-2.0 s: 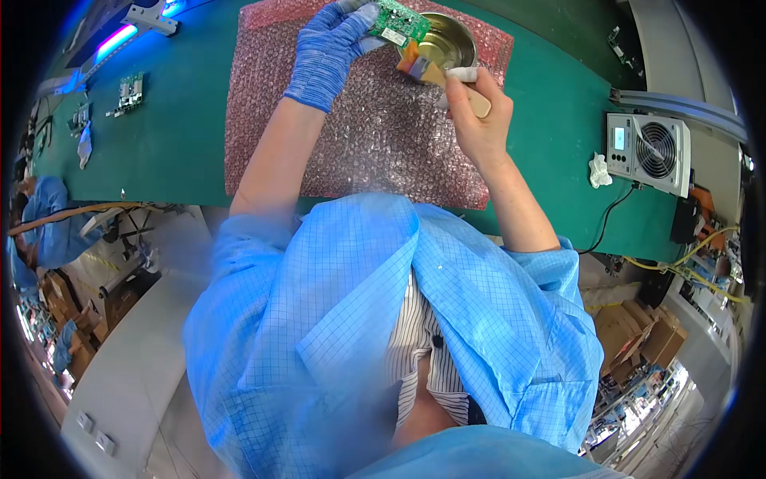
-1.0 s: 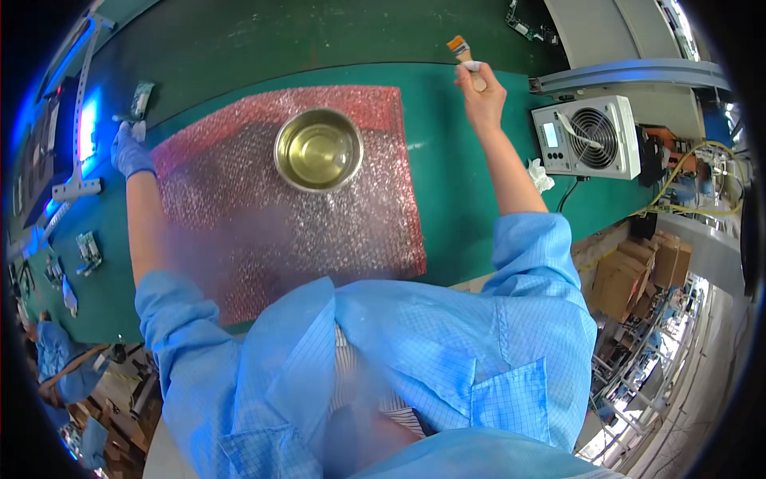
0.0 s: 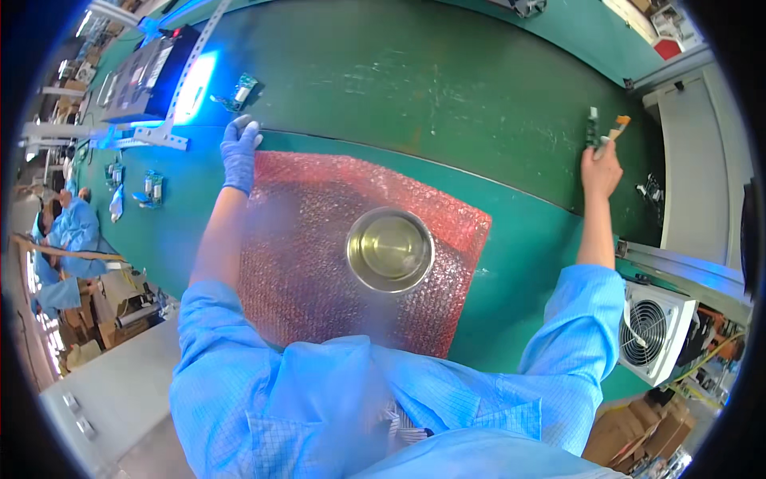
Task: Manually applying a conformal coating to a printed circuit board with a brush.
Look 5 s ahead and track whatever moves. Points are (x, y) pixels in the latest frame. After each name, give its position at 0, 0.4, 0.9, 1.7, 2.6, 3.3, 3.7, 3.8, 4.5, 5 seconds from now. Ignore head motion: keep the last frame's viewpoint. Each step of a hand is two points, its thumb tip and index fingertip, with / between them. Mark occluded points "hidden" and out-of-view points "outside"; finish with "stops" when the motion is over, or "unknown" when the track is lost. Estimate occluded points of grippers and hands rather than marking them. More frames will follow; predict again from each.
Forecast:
wooden-handled brush: (612, 135) (413, 119) (437, 272) (441, 268) (389, 314) (397, 326) (372, 321) (363, 320) (379, 336) (389, 321)
green circuit board: (592, 129) (352, 169) (268, 268) (276, 276) (339, 320) (339, 294) (341, 298) (340, 296) (336, 287) (340, 274)
left hand: (255, 123)/(249, 115) (350, 169)/(350, 148) (283, 252)/(274, 217) (257, 246)/(269, 220) (333, 277)/(357, 251) (331, 259)/(347, 236) (330, 260)/(344, 237) (330, 259)/(343, 235) (324, 259)/(338, 234) (324, 250)/(336, 228)
right hand: (593, 147)/(605, 140) (409, 182)/(411, 146) (430, 284)/(443, 268) (458, 265)/(456, 266) (404, 329)/(404, 304) (407, 338)/(408, 326) (371, 330)/(376, 312) (361, 328)/(366, 311) (378, 337)/(383, 324) (396, 327)/(399, 314)

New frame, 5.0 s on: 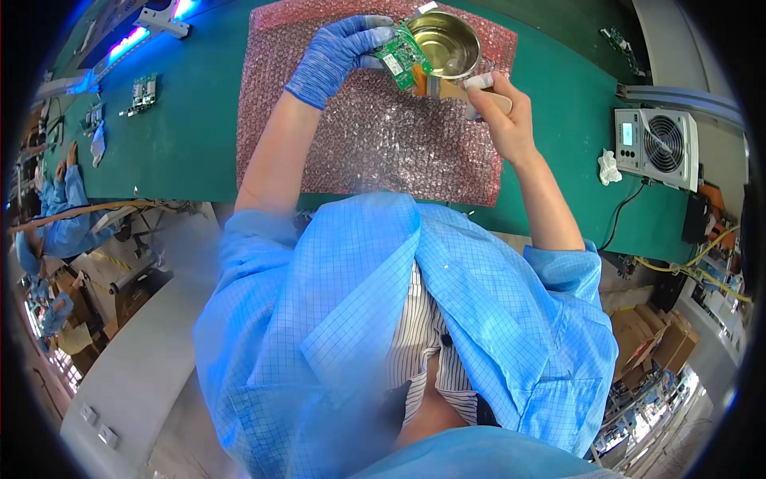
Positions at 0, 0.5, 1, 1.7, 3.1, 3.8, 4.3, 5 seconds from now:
wooden-handled brush: (461, 91) (466, 67) (470, 56) (609, 32) (482, 39) (483, 61) (521, 57) (505, 52)
green circuit board: (402, 55) (398, 31) (386, 9) outside hidden hidden hidden hidden
green circuit board: (620, 46) (620, 46) (620, 46) (604, 21) (300, 26) (329, 58) (360, 48) (381, 55)
left hand: (384, 34)/(389, 25) (372, 24)/(369, 12) outside outside (307, 28)/(299, 17) (319, 48)/(327, 41) (340, 35)/(351, 31) (366, 27)/(380, 27)
right hand: (472, 90)/(467, 86) (477, 70)/(473, 68) (484, 57)/(479, 52) (594, 35)/(604, 33) (500, 35)/(495, 33) (500, 53)/(494, 55) (541, 58)/(532, 58) (530, 62)/(520, 50)

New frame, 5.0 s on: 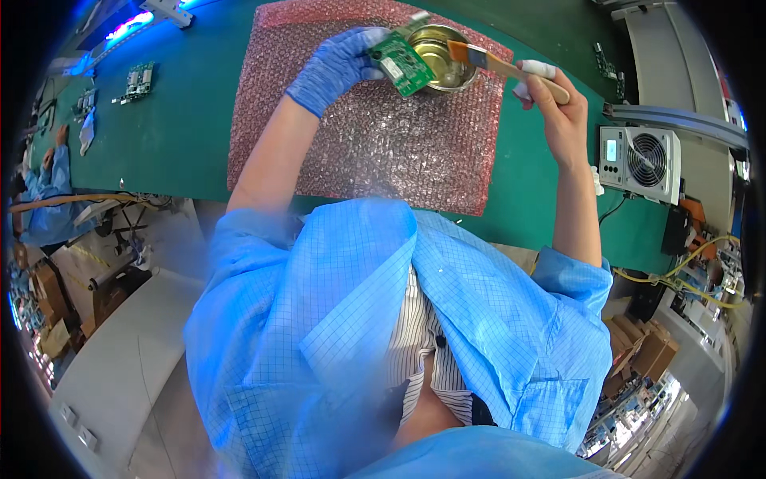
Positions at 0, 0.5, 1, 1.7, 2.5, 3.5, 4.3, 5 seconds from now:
wooden-handled brush: (506, 69) (460, 69) (468, 94) (460, 81) (462, 108) (458, 84) (580, 48) (557, 6)
green circuit board: (401, 62) (410, 88) (411, 77) (409, 72) (405, 71) (404, 36) outside outside
green circuit board: (604, 62) (604, 62) (604, 62) (604, 62) (604, 62) (604, 62) (604, 62) (540, 2)
left hand: (374, 34)/(386, 35) (398, 45)/(409, 47) (402, 47)/(407, 42) (394, 42)/(399, 35) (389, 44)/(394, 34) (370, 28)/(371, 17) outside outside
right hand: (529, 80)/(520, 68) (487, 76)/(474, 63) (478, 96)/(475, 93) (471, 87)/(468, 78) (472, 101)/(467, 92) (470, 81)/(464, 79) (569, 51)/(576, 53) (548, 13)/(555, 10)

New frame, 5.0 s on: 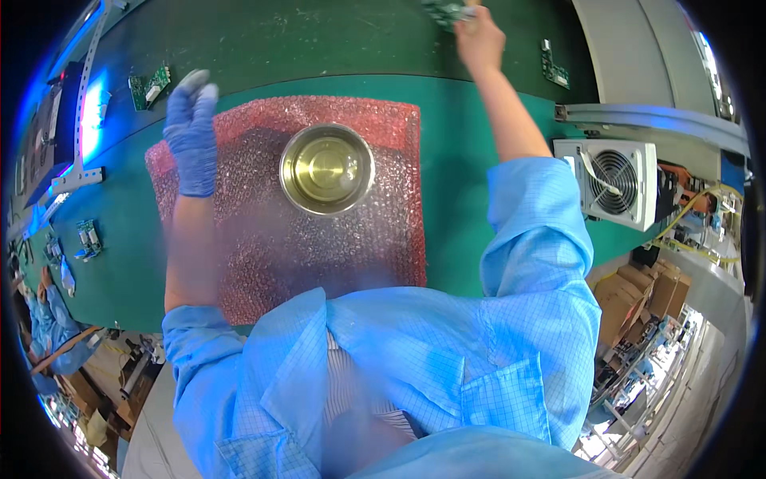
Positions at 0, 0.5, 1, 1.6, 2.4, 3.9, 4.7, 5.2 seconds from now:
wooden-handled brush: (472, 6) (251, 125) (382, 171) (403, 161) (346, 226) (333, 262) (351, 242) (349, 231)
green circuit board: (445, 12) (228, 162) (221, 226) (225, 214) (300, 251) (286, 228) (285, 226) (272, 195)
left hand: (208, 89)/(198, 76) (229, 136)/(227, 122) (197, 208)/(193, 187) (203, 213)/(201, 184) (271, 210)/(286, 176) (262, 198)/(268, 172) (259, 203)/(264, 174) (237, 190)/(238, 165)
right hand: (461, 20)/(470, 12) (263, 159)/(266, 138) (395, 162)/(394, 162) (415, 150)/(411, 149) (366, 233)/(354, 207) (334, 269)/(332, 251) (358, 244)/(355, 228) (358, 233)/(357, 223)

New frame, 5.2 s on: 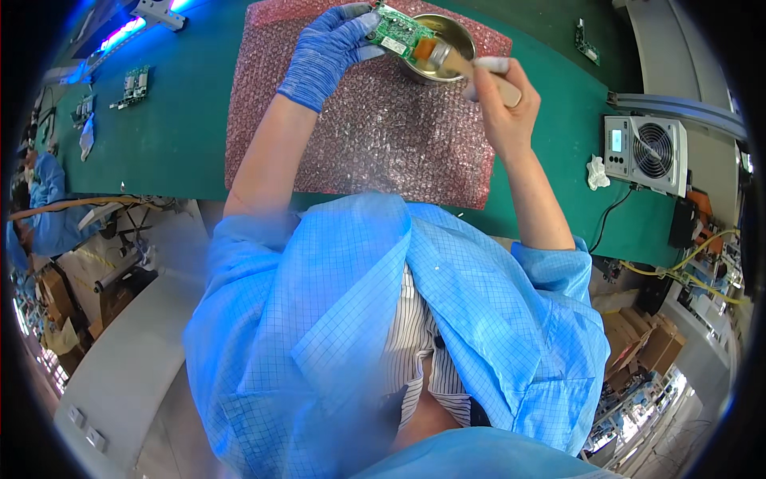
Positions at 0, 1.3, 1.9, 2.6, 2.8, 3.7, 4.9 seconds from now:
wooden-handled brush: (467, 71) (581, 41) (585, 34) (468, 20) (484, 51) (521, 69) (478, 77)
green circuit board: (399, 32) outside outside stops
green circuit board: (585, 43) (585, 43) (561, 19) (336, 22) (331, 26) (363, 35) (401, 63)
left hand: (365, 20)/(368, 10) outside outside (325, 23)/(309, 9) (320, 32)/(302, 12) (328, 26)/(332, 15) (388, 36)/(395, 28)
right hand: (476, 70)/(474, 68) (570, 40)/(577, 44) (559, 27)/(583, 32) (459, 33)/(471, 19) (500, 50)/(498, 47) (535, 63)/(529, 63) (488, 84)/(483, 78)

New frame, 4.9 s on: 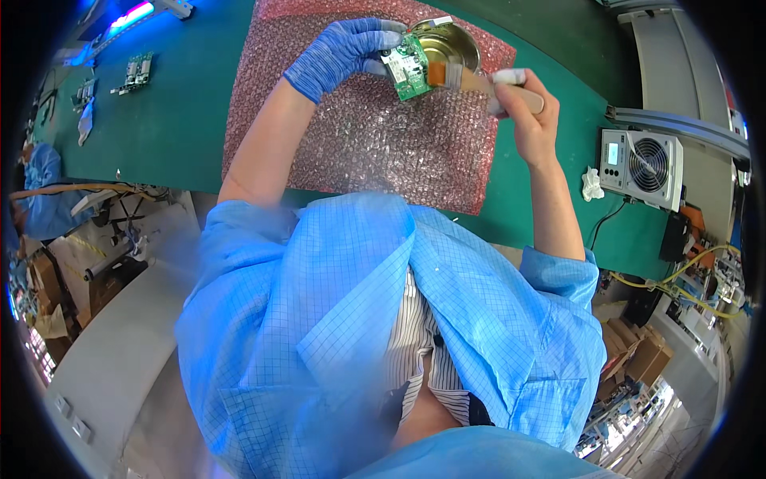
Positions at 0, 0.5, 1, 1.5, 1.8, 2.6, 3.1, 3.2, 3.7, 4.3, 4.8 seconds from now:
wooden-handled brush: (482, 85) (463, 67) (461, 65) (483, 64) (464, 95) (454, 77) (519, 71) (529, 84) (523, 94) (547, 103) (550, 101)
green circuit board: (407, 66) (409, 71) (408, 69) (411, 68) (405, 57) (400, 32) outside outside outside stops
left hand: (396, 38)/(403, 30) (397, 35)/(403, 28) (395, 35)/(403, 26) (395, 38)/(405, 28) (387, 35)/(396, 22) (377, 16)/(377, 2) outside outside (199, 44)/(191, 46) (179, 96)/(167, 102) (173, 91)/(160, 102)
right hand: (492, 92)/(487, 86) (476, 71)/(470, 64) (469, 70)/(465, 63) (500, 64)/(491, 57) (477, 93)/(471, 88) (465, 69)/(461, 69) (528, 80)/(524, 72) (535, 91)/(531, 86) (526, 107)/(525, 105) (527, 110)/(537, 102) (526, 107)/(542, 98)

